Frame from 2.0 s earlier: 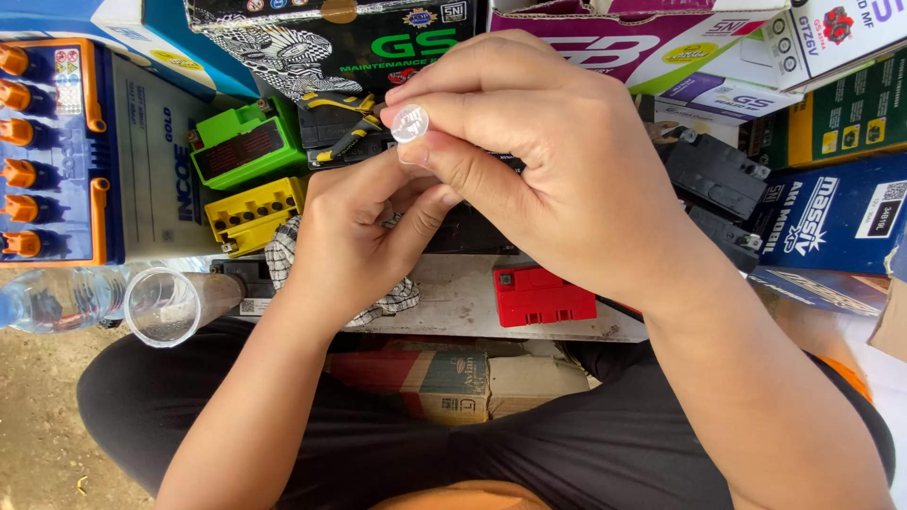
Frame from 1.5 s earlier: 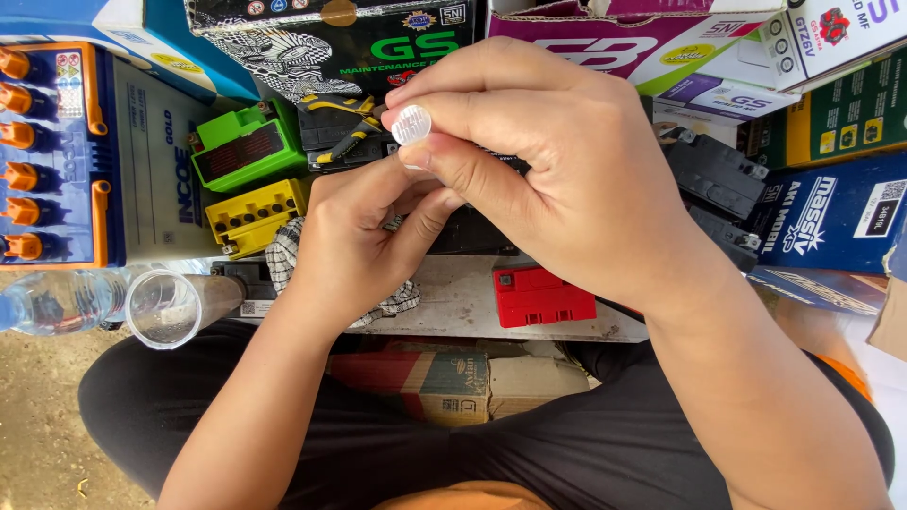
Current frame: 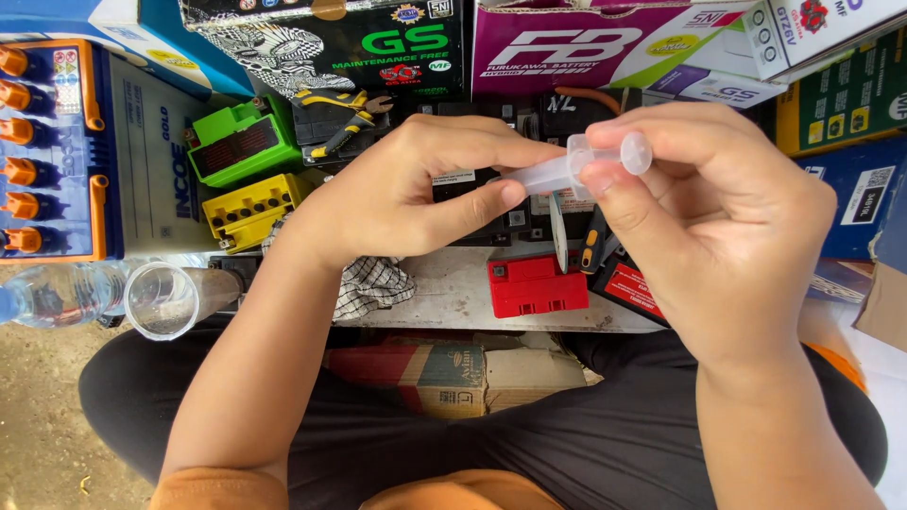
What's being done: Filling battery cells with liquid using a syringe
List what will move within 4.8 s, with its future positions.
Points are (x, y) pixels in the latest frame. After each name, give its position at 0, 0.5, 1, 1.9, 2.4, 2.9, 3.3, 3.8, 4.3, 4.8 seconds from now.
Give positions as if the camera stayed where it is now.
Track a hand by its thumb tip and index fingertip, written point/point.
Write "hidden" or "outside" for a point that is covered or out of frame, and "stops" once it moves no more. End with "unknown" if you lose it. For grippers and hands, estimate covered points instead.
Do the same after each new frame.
clear plastic syringe: (561, 170) (555, 169) (554, 168) (562, 154) (547, 130) (550, 128) (553, 127) (548, 135) (524, 157) (517, 154)
left hand: (510, 197)/(559, 170) (513, 200)/(552, 170) (508, 197)/(541, 172) (511, 188)/(541, 168) (505, 176)/(532, 152) (506, 173)/(535, 151) (508, 176)/(538, 149) (503, 184)/(530, 156) (484, 201)/(508, 166) (477, 199)/(501, 170)
right hand: (590, 170)/(615, 144) (588, 166)/(617, 137) (590, 146)/(610, 127) (612, 119)/(629, 95) (587, 84)/(594, 55) (598, 70)/(592, 59) (609, 59)/(612, 45) (592, 81)/(610, 58) (532, 140)/(548, 75) (528, 138)/(534, 79)

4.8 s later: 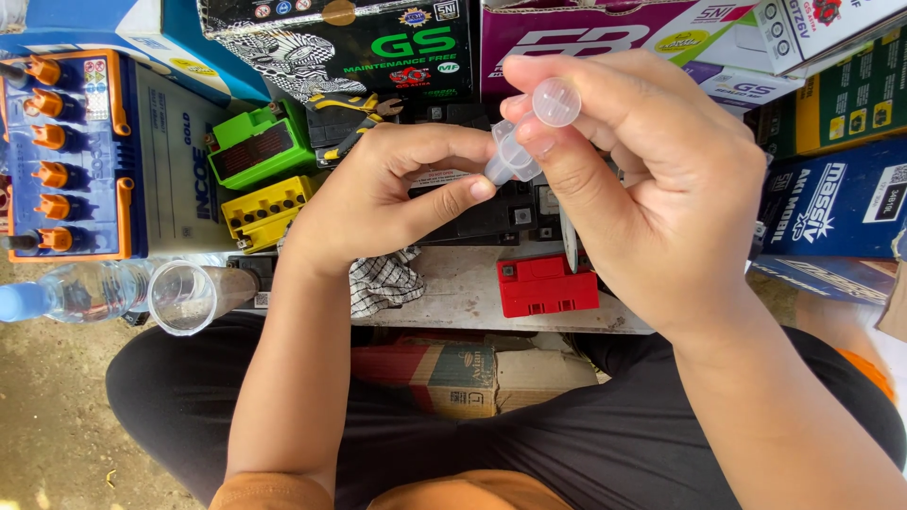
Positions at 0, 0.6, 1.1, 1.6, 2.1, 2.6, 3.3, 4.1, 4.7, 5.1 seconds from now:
clear plastic syringe: (516, 147) (531, 135) (533, 133) (532, 142) (500, 168) (463, 198) (386, 202) (398, 183) (410, 195) (428, 170)
left hand: (479, 194)/(502, 164) (493, 185)/(516, 163) (494, 184)/(517, 163) (492, 187)/(512, 159) (476, 206)/(498, 164) (445, 221)/(472, 180) (410, 235)/(427, 201) (431, 222)/(426, 206) (426, 234)/(430, 209) (436, 219)/(434, 208)
right hand: (523, 129)/(527, 71) (548, 86)/(564, 57) (556, 82)/(572, 50) (559, 89)/(576, 58) (485, 170)/(497, 125) (443, 209)/(440, 154) (376, 213)/(378, 173) (410, 225)/(408, 154) (424, 252)/(417, 138) (439, 250)/(430, 110)

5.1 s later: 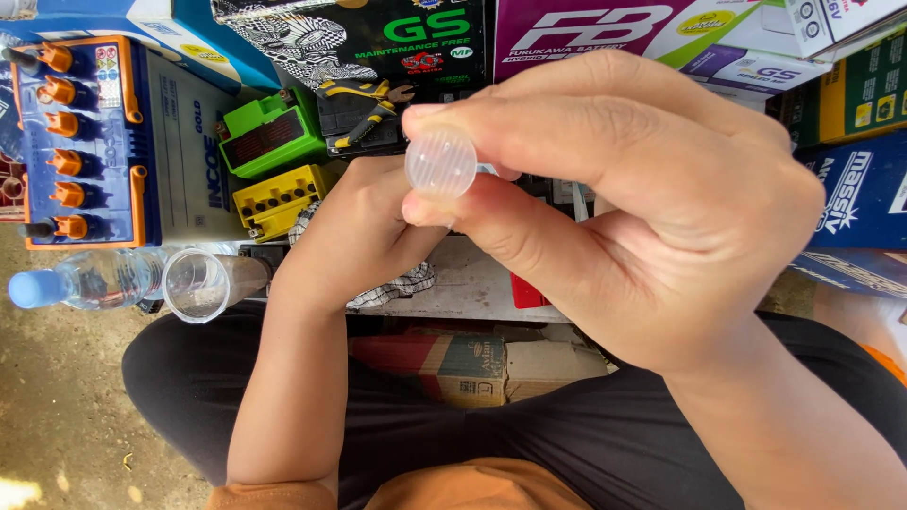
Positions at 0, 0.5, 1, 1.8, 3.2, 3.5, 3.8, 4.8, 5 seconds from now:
clear plastic syringe: (441, 166) (292, 154) (700, 275) outside outside outside outside (905, 386) (824, 243)
left hand: (449, 214)/(447, 203) (408, 194)/(427, 131) (657, 384)/(673, 181) outside outside outside outside outside/(646, 432) (505, 325)/(460, 232)
right hand: (455, 255)/(447, 106) (504, 238)/outside (769, 285)/outside outside outside outside outside outside outside/(901, 143)

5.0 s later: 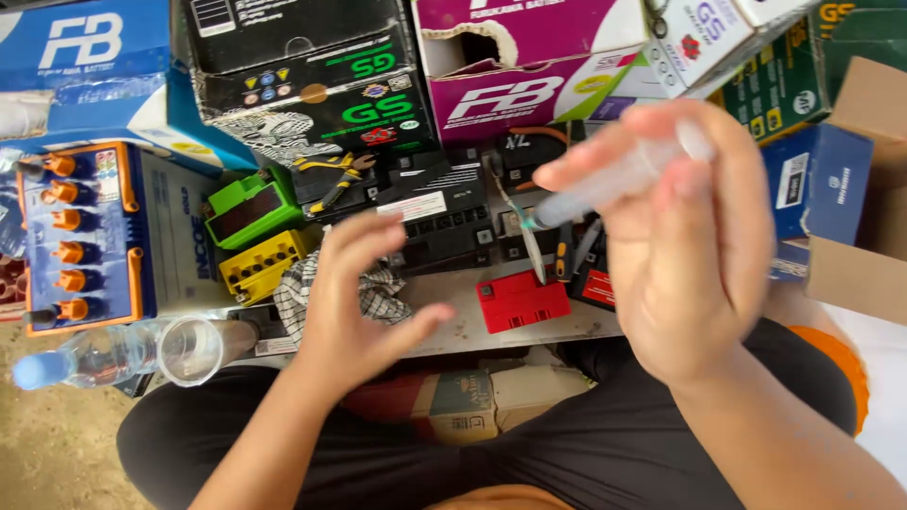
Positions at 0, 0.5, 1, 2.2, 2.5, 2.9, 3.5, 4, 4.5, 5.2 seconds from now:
clear plastic syringe: (612, 181) (499, 156) (453, 177) (424, 193) (411, 202) (413, 199) (414, 201) (408, 201) (411, 199) (429, 207)
left hand: (452, 312)/(398, 232) (443, 282)/(399, 202) (444, 284)/(409, 210) (400, 243)/(401, 198) (410, 232)/(421, 200) (427, 236)/(428, 204) (427, 232)/(431, 214) (431, 233)/(432, 210) (431, 233)/(430, 213) (434, 233)/(437, 209)
right hand: (688, 171)/(638, 112) (553, 133)/(520, 98) (470, 173)/(448, 142) (431, 198)/(403, 161) (393, 215)/(361, 172) (393, 210)/(366, 174) (391, 212)/(372, 189) (376, 212)/(363, 191) (385, 215)/(371, 189) (403, 214)/(384, 194)

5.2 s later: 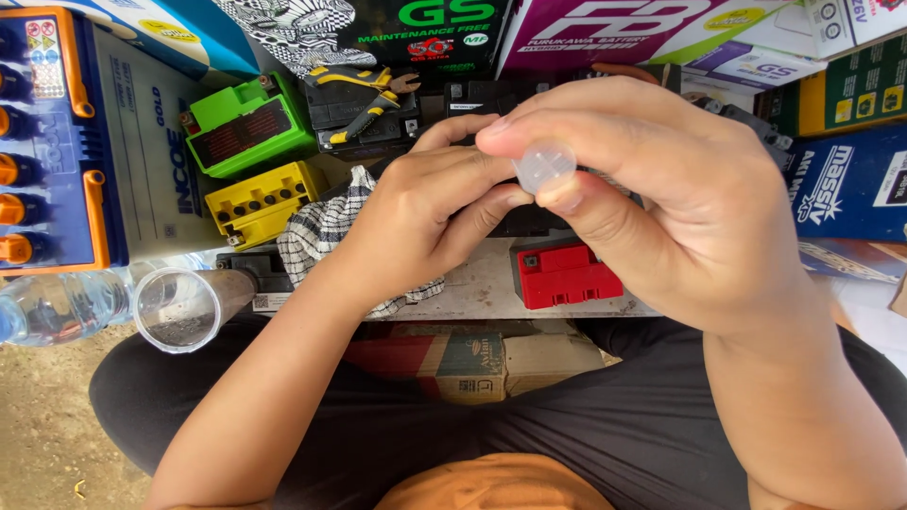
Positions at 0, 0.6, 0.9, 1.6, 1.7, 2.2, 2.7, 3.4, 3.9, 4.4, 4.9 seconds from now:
clear plastic syringe: (543, 169) (533, 169) (697, 88) outside outside outside outside outside (832, 64) (752, 63) (672, 106)
left hand: (519, 201)/(536, 170) (516, 210)/(528, 174) (497, 188)/(509, 114) (631, 216)/(657, 181) (777, 347)/(814, 318) outside outside (653, 288)/(693, 225) (527, 255)/(499, 131) (529, 261)/(502, 136) (526, 266)/(503, 130)
right hand: (532, 180)/(503, 145) (524, 183)/(494, 141) (795, 91)/outside outside outside outside outside outside outside (865, 33)/outside (715, 105)/(662, 47)

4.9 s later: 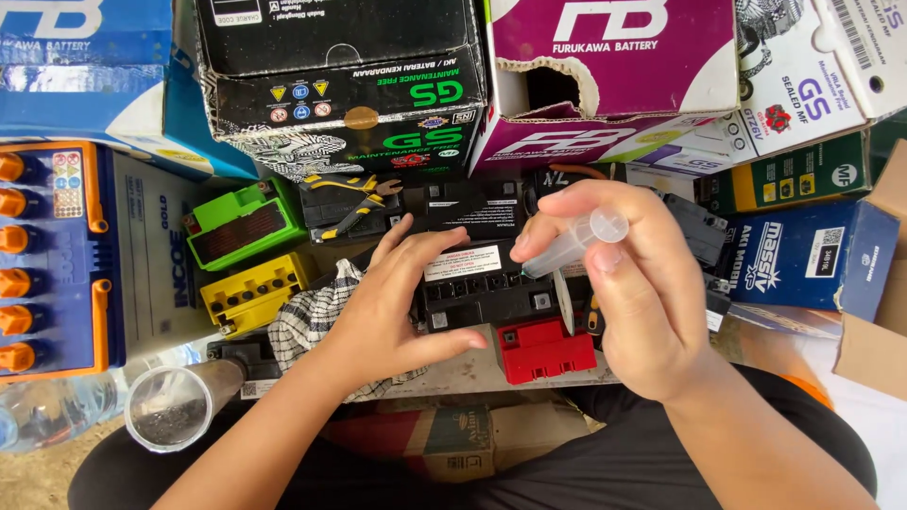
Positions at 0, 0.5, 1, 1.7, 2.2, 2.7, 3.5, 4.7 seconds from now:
clear plastic syringe: (570, 245) (551, 256) (554, 251) (565, 250) (574, 257) (577, 251) stops
left hand: (485, 347)/(459, 235) (460, 296)/(465, 240) (455, 285)/(468, 238) (530, 280)/(553, 247) (537, 286)/(565, 254) (542, 282)/(564, 250) (548, 282)/(565, 255) (549, 281)/(568, 260)
right hand: (598, 247)/(559, 201) (566, 261)/(522, 232) (572, 262)/(552, 213) (574, 269)/(575, 226) (595, 272)/(584, 226) (599, 254)/(601, 212) (605, 245)/(616, 213) (601, 243)/(627, 212)

